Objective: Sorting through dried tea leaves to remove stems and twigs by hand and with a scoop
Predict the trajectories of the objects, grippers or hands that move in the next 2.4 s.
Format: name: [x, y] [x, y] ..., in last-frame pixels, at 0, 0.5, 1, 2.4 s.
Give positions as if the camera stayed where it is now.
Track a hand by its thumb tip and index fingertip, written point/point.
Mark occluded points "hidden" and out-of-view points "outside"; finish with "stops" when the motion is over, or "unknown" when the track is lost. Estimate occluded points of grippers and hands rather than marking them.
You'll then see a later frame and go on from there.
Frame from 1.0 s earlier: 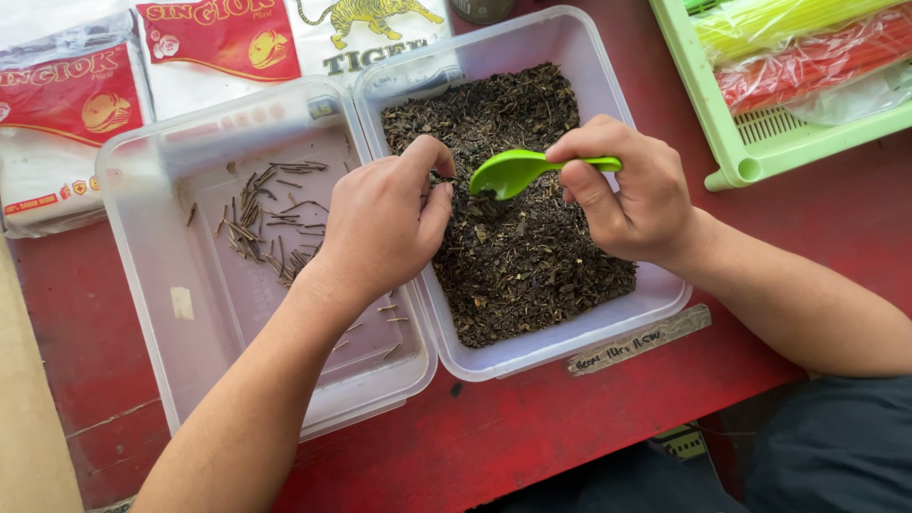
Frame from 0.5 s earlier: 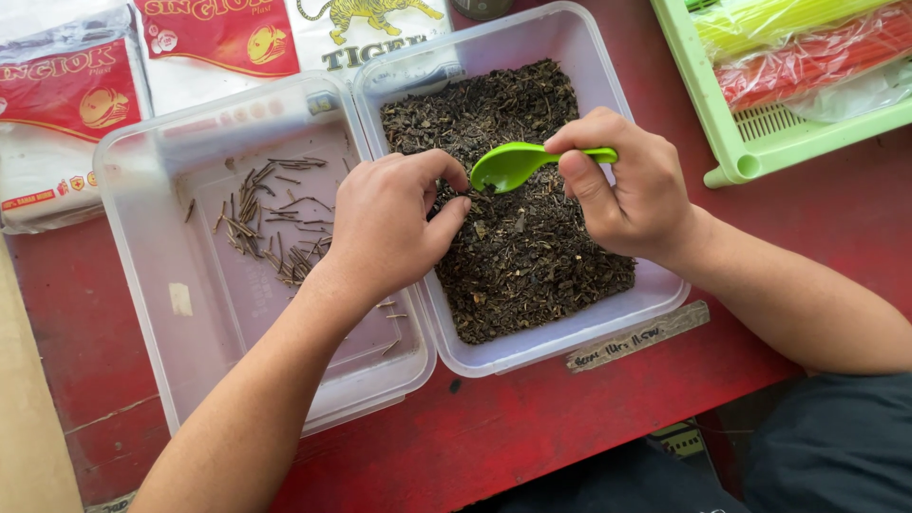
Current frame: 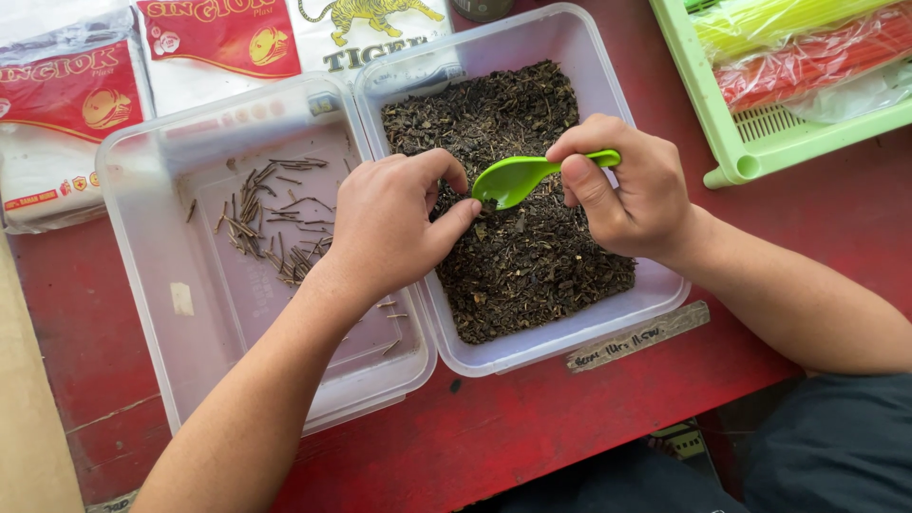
left hand: [472, 209]/[459, 196] [486, 199]/[455, 196] [471, 197]/[459, 201] [461, 188]/[462, 198]
right hand: [568, 155]/[551, 157] [580, 144]/[564, 151] [585, 143]/[569, 146] [590, 198]/[577, 175]

